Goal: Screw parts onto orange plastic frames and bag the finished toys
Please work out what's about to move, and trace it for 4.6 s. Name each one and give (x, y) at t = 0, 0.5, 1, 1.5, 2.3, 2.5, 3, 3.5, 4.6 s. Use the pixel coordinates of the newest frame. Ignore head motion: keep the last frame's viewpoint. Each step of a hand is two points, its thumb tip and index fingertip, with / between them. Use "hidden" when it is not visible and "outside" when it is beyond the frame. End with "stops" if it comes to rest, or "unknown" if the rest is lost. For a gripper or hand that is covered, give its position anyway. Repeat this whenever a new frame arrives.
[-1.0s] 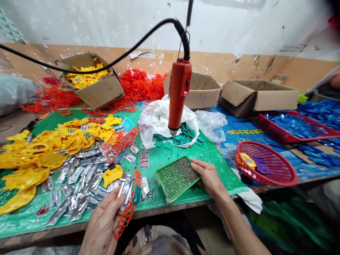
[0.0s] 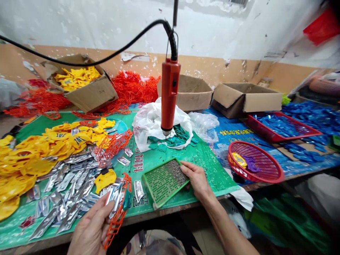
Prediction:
red electric screwdriver: (169, 96) (169, 96) (169, 96) (169, 96) (169, 96) (169, 96) (166, 107) (180, 133) (177, 138)
orange toy car frame with teal and silver parts: (119, 209) (119, 210) (121, 207) (124, 207) (130, 202) (134, 200) stops
left hand: (119, 202)/(114, 193) (121, 205)/(116, 194) (127, 201)/(123, 193) (126, 200)/(129, 193) (133, 200)/(138, 190) (135, 200)/(141, 191) stops
right hand: (178, 166)/(174, 162) (180, 165)/(177, 163) (180, 166)/(177, 163) (182, 172)/(178, 171) (190, 139)/(194, 129) (173, 121)/(183, 97) (148, 140)/(149, 123) (156, 155)/(161, 153) (155, 158)/(159, 156)

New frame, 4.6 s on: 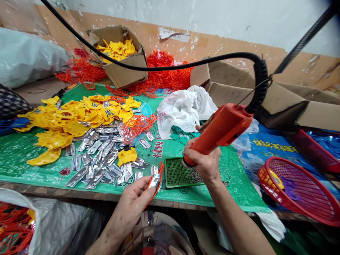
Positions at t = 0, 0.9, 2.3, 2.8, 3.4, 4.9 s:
red electric screwdriver: (217, 134) (250, 123) hidden hidden (208, 157) (229, 118)
orange toy car frame with teal and silver parts: (156, 181) (152, 184) (149, 187) (149, 186) (147, 192) (139, 194)
left hand: (157, 185)/(162, 176) (150, 191)/(157, 194) (152, 194)/(155, 188) (152, 192)/(154, 194) (152, 194)/(151, 201) (127, 182)/(125, 167)
right hand: (184, 149)/(189, 148) (195, 146)/(200, 143) (154, 176)/(170, 131) (149, 179)/(155, 172) (142, 187)/(149, 182) (190, 134)/(200, 130)

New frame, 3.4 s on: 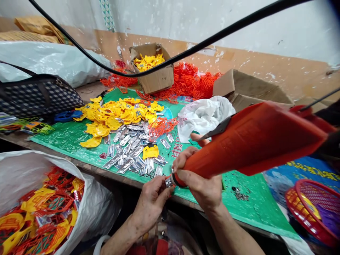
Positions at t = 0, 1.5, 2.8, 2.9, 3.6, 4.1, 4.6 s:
red electric screwdriver: (247, 145) (260, 124) (237, 84) stops
orange toy car frame with teal and silver parts: (169, 183) (162, 184) (142, 180) (144, 179) (147, 168) (163, 158) (159, 160)
yellow toy car hood: (150, 152) (150, 152) (149, 152) (151, 150) (151, 156) (170, 163) (178, 168)
left hand: (174, 186)/(171, 192) (155, 170)/(151, 159) (138, 166)/(140, 165) (139, 166)/(142, 163) (153, 170)/(162, 156) (154, 174)/(170, 155) (163, 179)/(176, 162)
right hand: (177, 171)/(183, 168) (216, 137)/(225, 135) (150, 155)/(149, 148) (153, 153)/(152, 145) (149, 169)/(148, 151) (162, 179)/(164, 147) (169, 184)/(177, 152)

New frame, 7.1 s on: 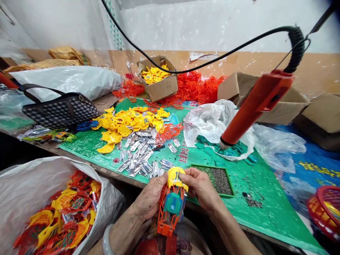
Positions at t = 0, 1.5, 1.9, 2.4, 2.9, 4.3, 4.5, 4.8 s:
red electric screwdriver: (255, 108) (255, 108) (255, 108) (255, 108) (251, 103) (246, 148) stops
orange toy car frame with teal and silver parts: (172, 204) (171, 207) (169, 210) (172, 212) (173, 213) (181, 226) stops
yellow toy car hood: (177, 178) (178, 180) (179, 184) (180, 186) (178, 185) (186, 198) stops
left hand: (175, 178)/(174, 180) (172, 177)/(177, 180) (176, 186)/(180, 189) (181, 186)/(184, 191) (180, 188)/(183, 189) (189, 198)/(192, 205) (188, 197)/(192, 204) (190, 197)/(193, 202)
right hand: (178, 173)/(181, 178) (175, 190)/(178, 176) (174, 193)/(180, 182) (199, 176)/(202, 163) (235, 117)/(244, 101) (214, 155)/(217, 154) (214, 156)/(218, 153) (213, 158)/(218, 157)

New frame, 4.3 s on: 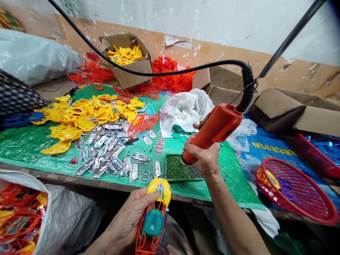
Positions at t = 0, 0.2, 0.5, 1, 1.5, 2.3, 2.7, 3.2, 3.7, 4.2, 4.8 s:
red electric screwdriver: (212, 133) (212, 132) (212, 134) (231, 127) (217, 149) (211, 147) (216, 151) (216, 154) (241, 136) (219, 137) (214, 137)
right hand: (185, 144)/(188, 142) (186, 144)/(189, 142) (184, 147)/(188, 145) (194, 143)/(199, 139) (181, 167)/(194, 130) (170, 171)/(182, 143) (167, 173)/(175, 158) (164, 175)/(171, 156) (192, 151)/(201, 143) (187, 146)/(192, 147) (185, 147)/(190, 148)

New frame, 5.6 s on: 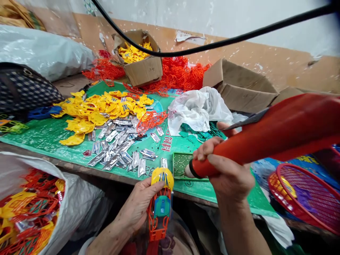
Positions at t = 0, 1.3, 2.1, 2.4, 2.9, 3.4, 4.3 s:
red electric screwdriver: (268, 136) (247, 156) (242, 135) (230, 137) (228, 137) (225, 137) (230, 150)
yellow toy car hood: (163, 178) (161, 179) (162, 178) (164, 181) stops
left hand: (168, 181)/(169, 181) (167, 181)/(167, 181) (167, 181)/(169, 184) (170, 183)/(171, 186) (169, 183)/(170, 189) (169, 189)/(174, 188) (172, 188)/(176, 189)
right hand: (207, 156)/(220, 131) (180, 175)/(186, 165) (199, 147)/(209, 139) (194, 147)/(199, 147) (193, 147)/(198, 147) (192, 147)/(197, 147) (181, 172)/(197, 136)

